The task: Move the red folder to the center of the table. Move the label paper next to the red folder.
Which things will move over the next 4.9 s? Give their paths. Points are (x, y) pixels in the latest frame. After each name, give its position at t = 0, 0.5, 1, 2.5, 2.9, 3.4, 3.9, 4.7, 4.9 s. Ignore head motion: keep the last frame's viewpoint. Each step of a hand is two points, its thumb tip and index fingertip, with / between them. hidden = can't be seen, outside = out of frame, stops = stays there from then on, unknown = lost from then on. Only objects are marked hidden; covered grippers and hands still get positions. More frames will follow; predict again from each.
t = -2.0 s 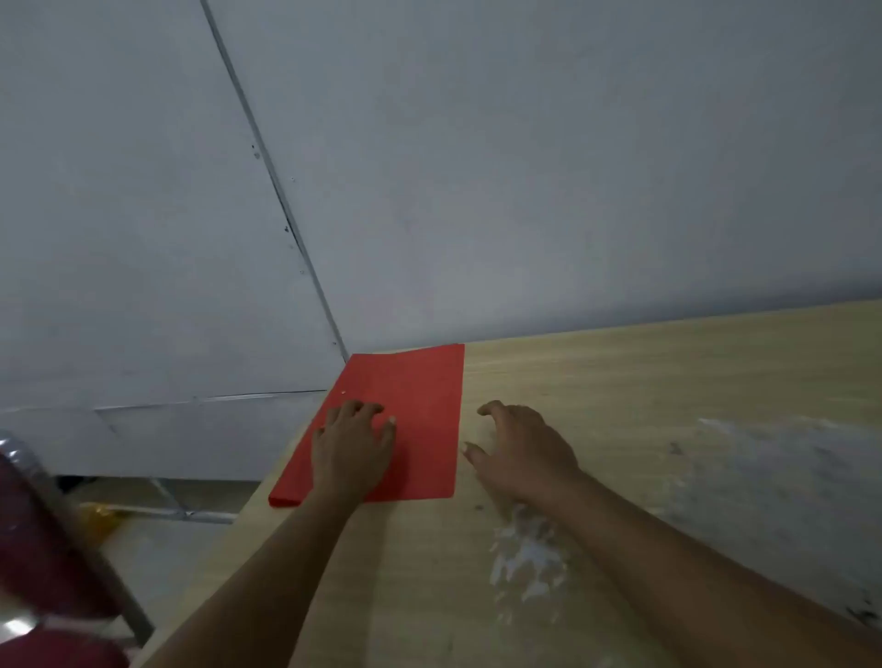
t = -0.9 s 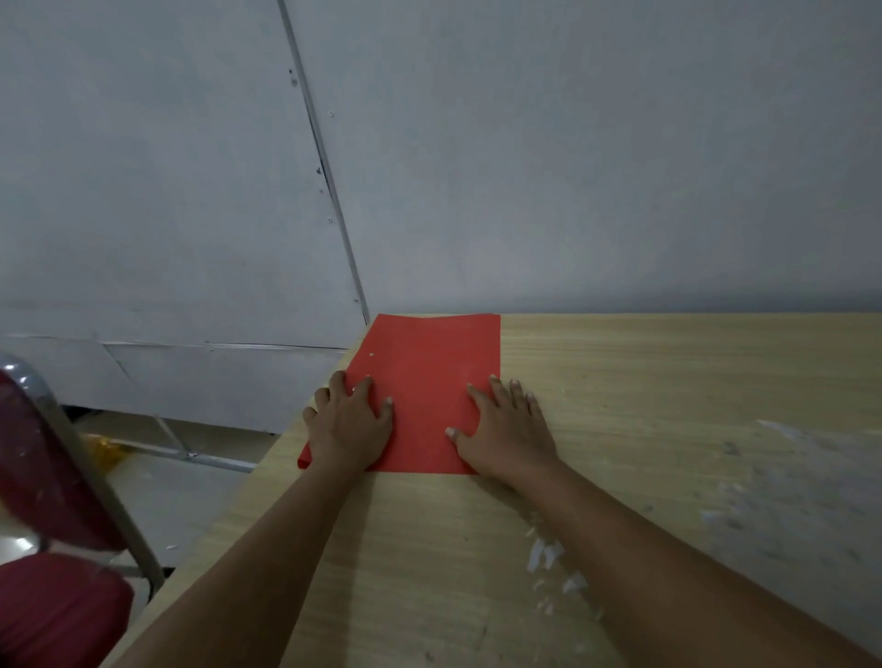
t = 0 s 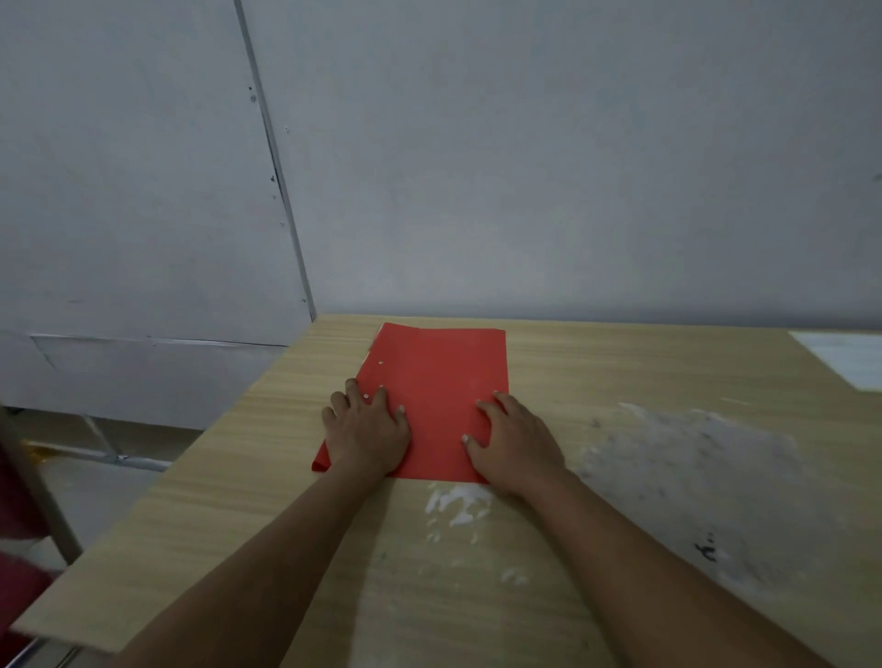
red folder: (430, 398) (497, 418) (523, 427) (511, 424) (505, 429) (482, 423) stops
yellow-backed sheet of white labels: (850, 358) (850, 358) (850, 358) (850, 358) (850, 358) (850, 358) (850, 358) outside outside
left hand: (399, 405)/(378, 391) (484, 436)/(456, 417) (520, 449)/(487, 427) (521, 451)/(487, 427) (551, 443)/(515, 423) (855, 453)/(843, 445) (881, 394)/(850, 371) (869, 384)/(820, 363) (858, 391)/(810, 365)
right hand: (464, 434)/(482, 398) (564, 471)/(577, 431) (609, 490)/(619, 448) (605, 481)/(618, 441) (648, 445)/(651, 420) outside outside outside outside

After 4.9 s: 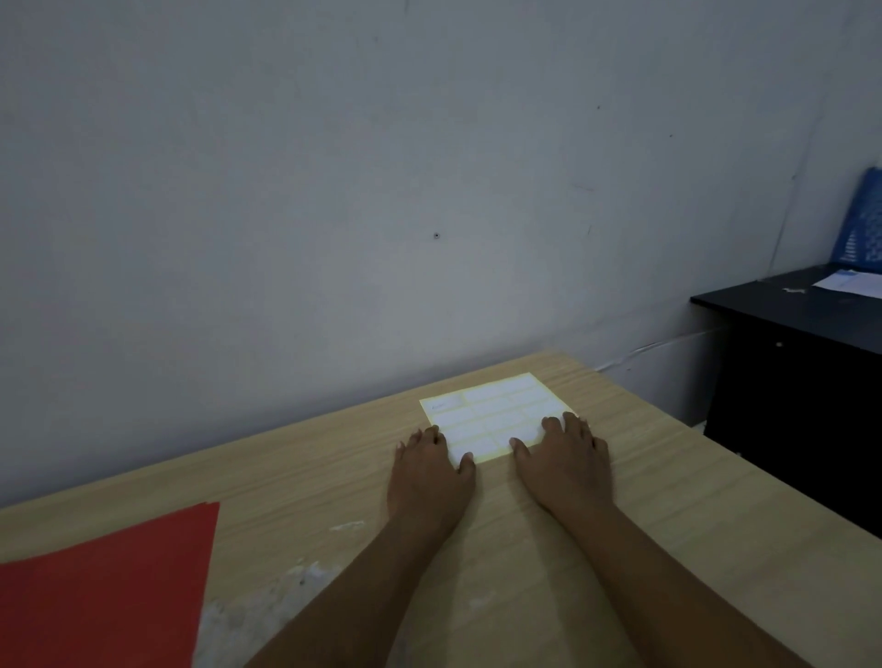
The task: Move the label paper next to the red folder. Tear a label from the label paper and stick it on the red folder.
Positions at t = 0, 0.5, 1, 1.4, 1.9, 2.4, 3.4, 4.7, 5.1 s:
yellow-backed sheet of white labels: (502, 416) (437, 493) (370, 572) (363, 591) (348, 607) (346, 603) (346, 599) (361, 586) (363, 586)
small white label sticker with writing: (442, 402) (442, 402) (442, 402) (442, 402) (442, 402) (442, 402) (442, 402) (306, 532) (307, 532)
left hand: (464, 453)/(434, 430) (385, 553)/(354, 512) (302, 655)/(273, 631) outside/(253, 614) outside/(235, 627) outside/(232, 641) outside/(239, 641) (273, 647)/(247, 540) (274, 646)/(248, 540)
right hand: (515, 439)/(546, 421) (451, 530)/(491, 496) (386, 620)/(441, 567) (374, 649)/(436, 593) (357, 666)/(425, 608) (358, 663)/(424, 601) (325, 608)/(356, 571) (303, 534)/(312, 537) (313, 528)/(316, 543)

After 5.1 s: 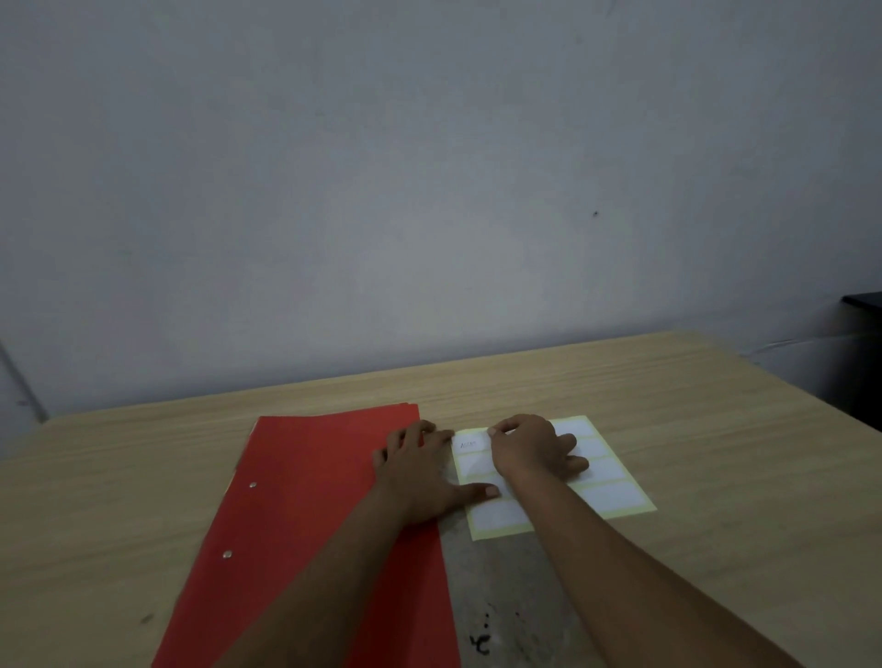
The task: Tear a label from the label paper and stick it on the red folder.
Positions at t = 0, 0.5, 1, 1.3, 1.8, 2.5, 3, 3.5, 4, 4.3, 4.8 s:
small white label sticker with writing: (471, 442) (478, 428) (482, 412) (429, 410) (390, 413) (386, 418) stops
left hand: (495, 490)/(452, 430) (497, 489)/(453, 429) (479, 451)/(446, 417) (401, 392)/(405, 420) (371, 411)/(368, 419) (368, 422)/(367, 428) (368, 421)/(365, 428) (369, 424)/(364, 430) (371, 422)/(363, 421) (371, 420)/(374, 419) (366, 424)/(378, 416)
right hand: (498, 430)/(499, 442) (506, 419)/(505, 432) (511, 406)/(508, 414) (452, 402)/(450, 405) (411, 403)/(412, 406) (409, 407)/(408, 412) (407, 405)/(406, 409) (409, 407)/(408, 407) (412, 407)/(410, 404) stops

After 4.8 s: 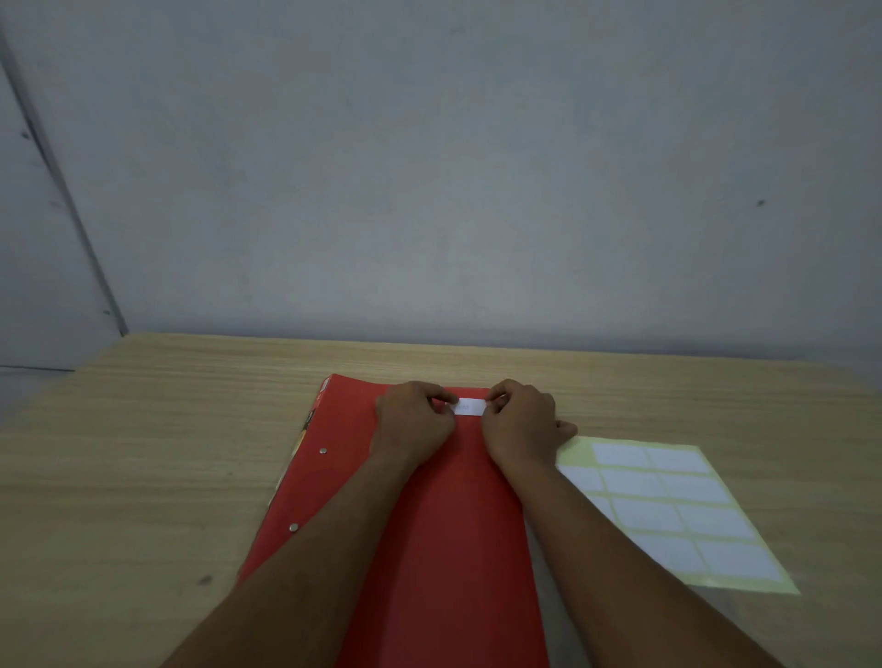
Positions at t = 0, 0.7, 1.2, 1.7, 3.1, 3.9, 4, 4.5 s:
left hand: (448, 407)/(461, 401) (437, 408)/(443, 420) (450, 418)/(447, 436) (438, 411)/(429, 429) (459, 420)/(437, 439) (453, 415)/(435, 437) (447, 413)/(433, 436) (467, 414)/(458, 418)
right hand: (504, 404)/(492, 397) (479, 414)/(486, 401) (475, 408)/(487, 420) (476, 412)/(490, 418) (483, 408)/(492, 432) (484, 411)/(493, 428) (485, 413)/(492, 423) (480, 416)/(476, 398)

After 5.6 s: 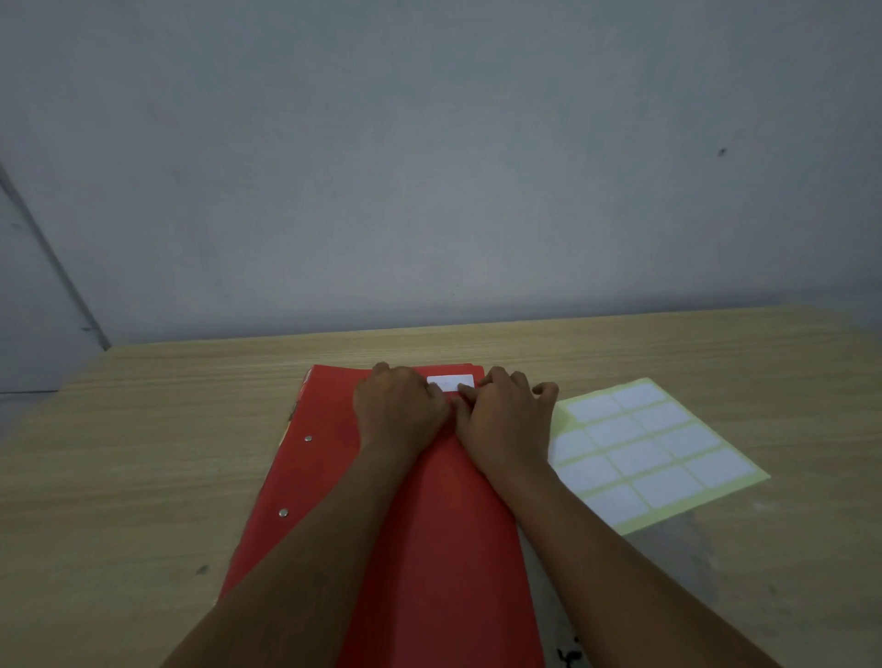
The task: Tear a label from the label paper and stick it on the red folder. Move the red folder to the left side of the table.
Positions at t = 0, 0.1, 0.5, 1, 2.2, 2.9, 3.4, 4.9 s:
red folder: (387, 505) (387, 505) (387, 505) (388, 501) (387, 498) (388, 495) (321, 488) (170, 456)
left hand: (428, 389)/(415, 411) (419, 388)/(408, 409) (379, 385)/(382, 386) (322, 429)/(300, 417) (303, 450)/(280, 438) (296, 455)/(279, 455) (221, 454)/(206, 456) (40, 426)/(29, 432)
right hand: (463, 387)/(472, 399) (467, 390)/(476, 396) (478, 384)/(480, 389) (457, 457)/(514, 432) (445, 507)/(498, 491) (441, 508)/(489, 482) (358, 499)/(409, 488) (169, 449)/(210, 424)

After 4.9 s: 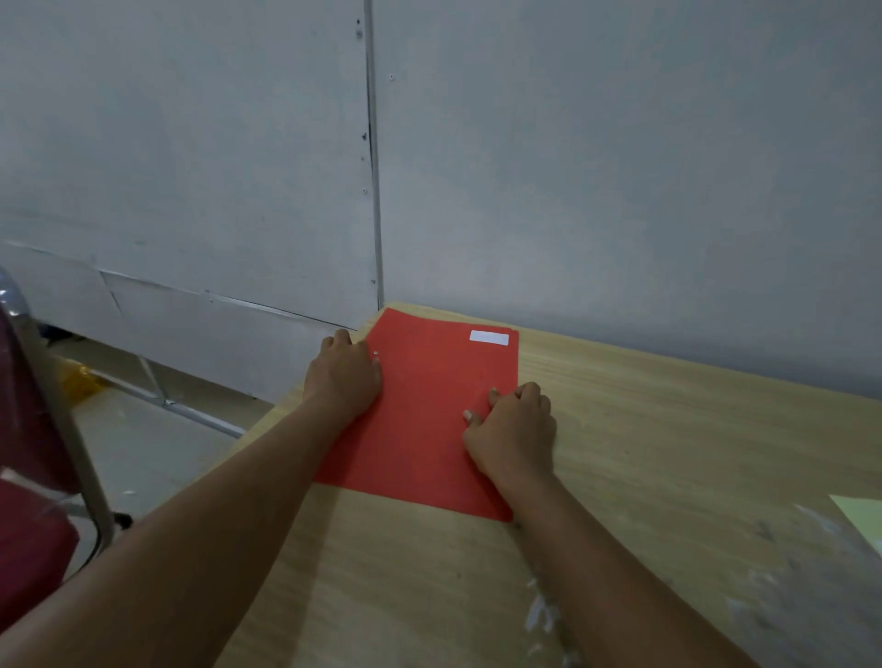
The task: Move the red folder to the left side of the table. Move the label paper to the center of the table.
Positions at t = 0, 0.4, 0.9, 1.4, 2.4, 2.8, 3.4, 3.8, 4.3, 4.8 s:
red folder: (431, 408) (430, 405) (428, 404) (426, 402) (403, 381) (403, 381) (403, 381) (403, 381) hidden hidden
yellow-backed sheet of white labels: (864, 518) (864, 518) (864, 518) (864, 518) (864, 518) (862, 523) (841, 512) outside outside outside
left hand: (375, 355)/(359, 356) (375, 353)/(359, 356) (374, 354)/(358, 356) (376, 351)/(359, 352) (830, 561)/(786, 527) outside outside outside outside outside
right hand: (471, 407)/(494, 395) (469, 404)/(491, 392) (470, 404)/(491, 393) (474, 400)/(490, 384) outside outside outside outside outside outside

